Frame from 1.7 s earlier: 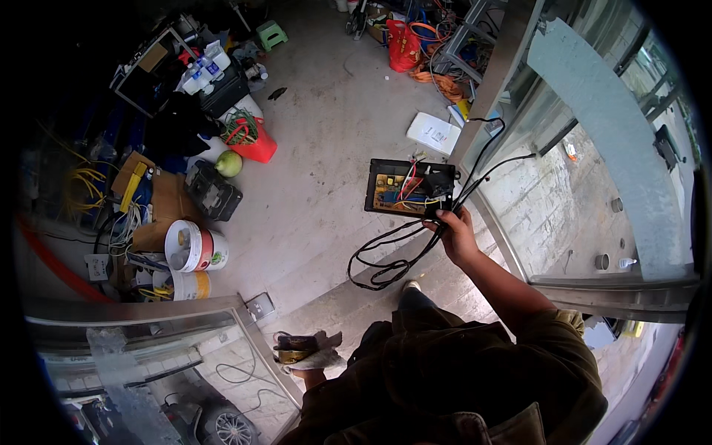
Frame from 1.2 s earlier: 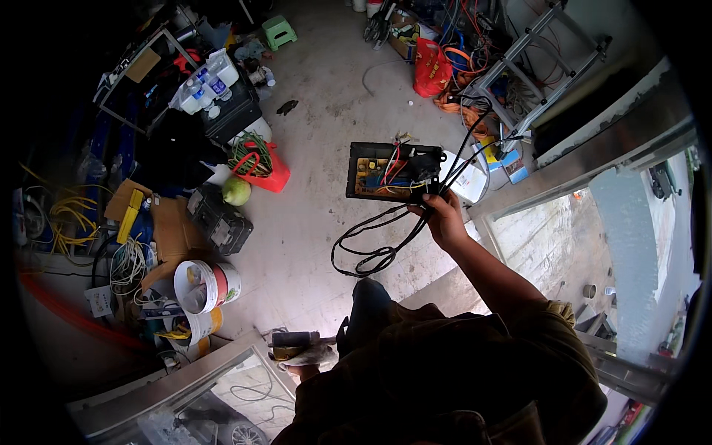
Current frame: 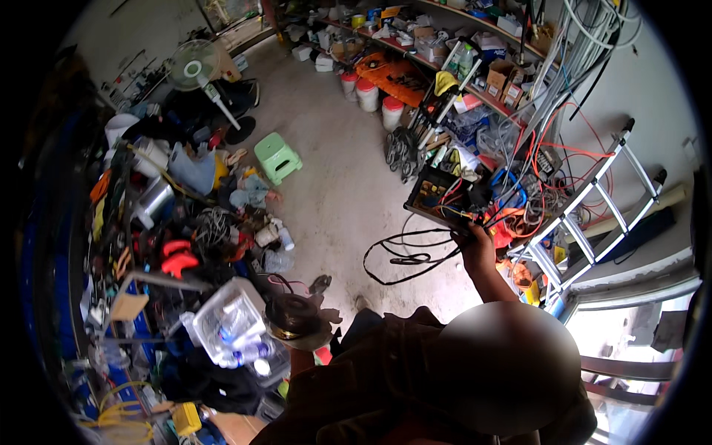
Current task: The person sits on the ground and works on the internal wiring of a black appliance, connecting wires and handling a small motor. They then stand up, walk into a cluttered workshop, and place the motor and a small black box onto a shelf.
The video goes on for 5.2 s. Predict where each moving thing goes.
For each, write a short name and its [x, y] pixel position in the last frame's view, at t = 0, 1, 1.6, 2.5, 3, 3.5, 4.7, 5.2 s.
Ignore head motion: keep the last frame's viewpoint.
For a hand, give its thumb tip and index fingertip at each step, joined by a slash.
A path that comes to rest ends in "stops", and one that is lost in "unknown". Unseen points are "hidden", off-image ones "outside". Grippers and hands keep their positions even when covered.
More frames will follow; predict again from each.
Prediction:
black control box with circuit board and cables: [445, 200] [415, 96] [400, 101] [384, 119] [394, 124] [395, 118] [393, 110] [396, 102]
round brass-colored motor: [294, 316] [313, 75] [378, 75] hidden hidden [432, 101] stops
grey cloth rag: [311, 337] [304, 85] [366, 76] [424, 108] [424, 103] [424, 102] [425, 78] [402, 78]
left hand: [269, 320]/[285, 298] [307, 63]/[321, 72] [373, 62]/[374, 68] [433, 100]/[431, 98] [431, 98]/[427, 97] [432, 95]/[434, 93] [426, 58]/[430, 59] [399, 76]/[409, 72]
right hand: [473, 227]/[471, 220] [415, 104]/[414, 104] [388, 104]/[390, 105] [373, 115]/[374, 121] [383, 123]/[385, 129] [379, 117]/[383, 122] [378, 108]/[385, 113] [383, 103]/[389, 108]

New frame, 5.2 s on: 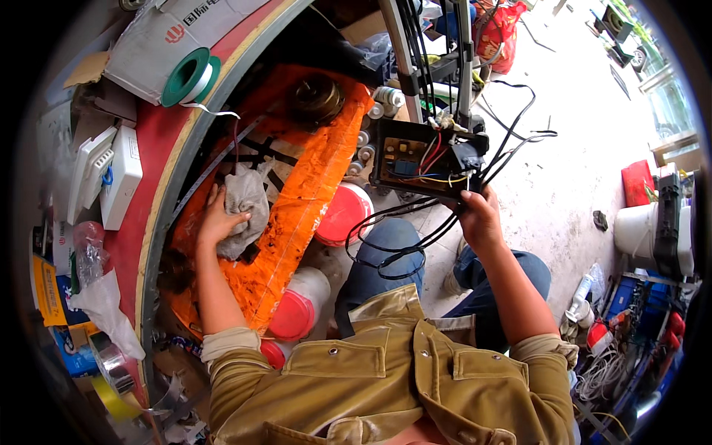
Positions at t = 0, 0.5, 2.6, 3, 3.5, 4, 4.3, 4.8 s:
black control box with circuit board and cables: [426, 158] [400, 162] hidden hidden hidden hidden hidden hidden
small black rectangular capacitor: hidden [250, 251] [250, 251] [250, 251] [250, 251] [269, 255] [269, 253] [277, 246]
left hand: [243, 211]/[222, 183] [367, 179]/[364, 163] [236, 146]/[237, 145] [303, 76]/[285, 81] [254, 262]/[240, 257] [258, 267]/[273, 240] [264, 268]/[273, 232] [281, 261]/[270, 231]
right hand: [467, 194]/[465, 175] [446, 193]/[445, 174] [390, 219]/[377, 188] [466, 182]/[461, 164] [443, 177]/[438, 162] [443, 181]/[437, 168] [441, 184]/[437, 170] [449, 190]/[445, 174]

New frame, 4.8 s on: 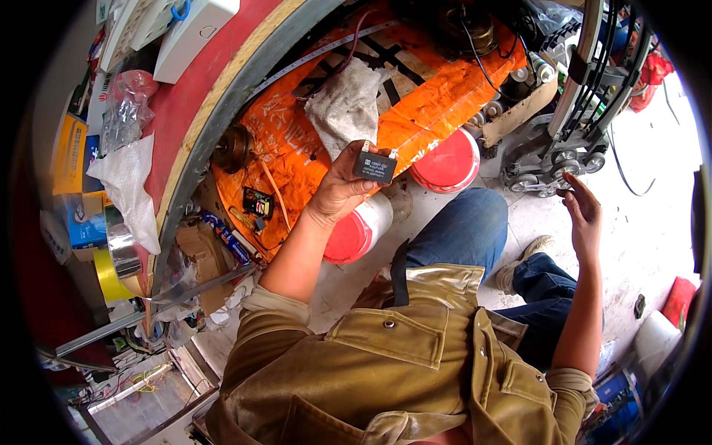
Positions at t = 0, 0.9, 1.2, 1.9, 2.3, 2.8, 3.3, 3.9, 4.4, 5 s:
grey cloth rag: [345, 106] [345, 106] [345, 106] [348, 104] [341, 110] [331, 118] [382, 111] stops
small black rectangular capacitor: [375, 167] [370, 164] [344, 156] [305, 158] stops
left hand: [372, 186]/[372, 146] [377, 180]/[365, 152] [348, 170]/[335, 148] [371, 148]/[370, 126] [380, 151]/[372, 145] [373, 161]/[360, 149] [447, 28]/[442, 17] [441, 7]/[439, 7] [439, 17]/[422, 30] [344, 291]/[343, 272]
right hand: [567, 196]/[567, 177] [563, 191]/[563, 173] [562, 192]/[562, 173] [558, 201]/[559, 177] [580, 221]/[584, 185] [544, 177]/[536, 162] [513, 204]/[503, 198] [504, 213]/[495, 208] [487, 225]/[480, 219] [566, 308]/[575, 287]

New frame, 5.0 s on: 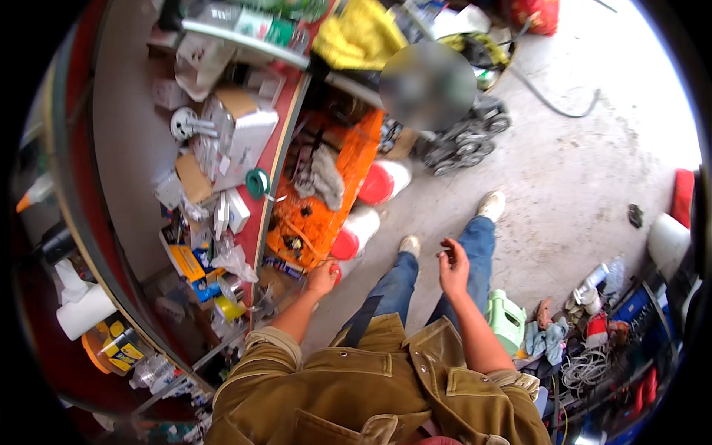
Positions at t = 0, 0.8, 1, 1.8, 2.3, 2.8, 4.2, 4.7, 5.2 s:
grey cloth rag: [323, 176] [322, 173] [328, 173] [564, 385] [606, 414] hidden hidden hidden hidden
left hand: [336, 271]/[335, 263] [342, 187]/[343, 183] [332, 181]/[337, 185] [526, 406]/[540, 398] [599, 430]/[634, 413] unknown
right hand: [443, 254]/[445, 241] [483, 340]/[492, 337] [464, 329]/[471, 324] [527, 389]/[535, 368] [605, 408]/[613, 398] unknown

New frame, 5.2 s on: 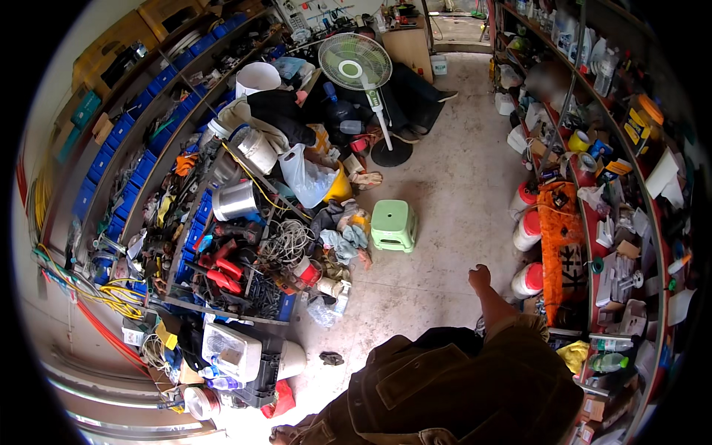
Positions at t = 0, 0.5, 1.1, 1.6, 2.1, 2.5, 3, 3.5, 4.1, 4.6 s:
grey cloth rag: [308, 412] [318, 425] outside outside outside outside outside outside outside outside
left hand: [277, 423]/[271, 426] [296, 440]/[290, 443] outside outside outside outside outside outside outside unknown
right hand: [472, 272]/[476, 267] [453, 254]/[454, 248] [353, 279]/[359, 274] [269, 349]/[266, 343] [235, 392]/[233, 389] [227, 409]/[224, 408] [221, 420]/[219, 416] [218, 437]/[217, 435] outside outside

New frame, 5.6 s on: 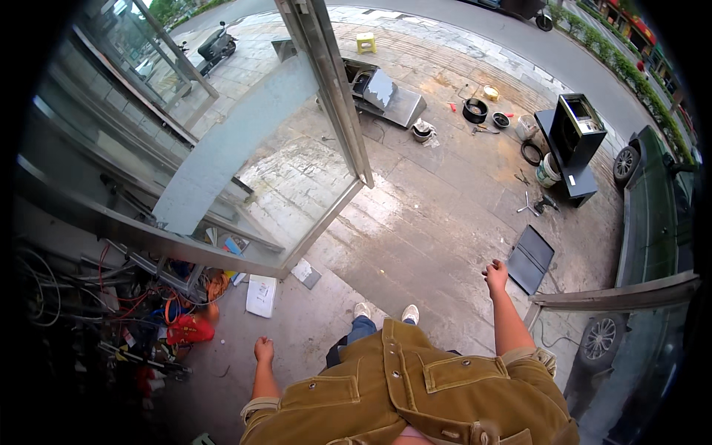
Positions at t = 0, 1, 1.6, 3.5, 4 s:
left hand: [270, 341]/[266, 339] outside outside outside outside
right hand: [487, 268]/[492, 262] [298, 308]/[298, 296] [203, 341]/[201, 334] [148, 396]/[148, 395] [139, 385]/[140, 385]

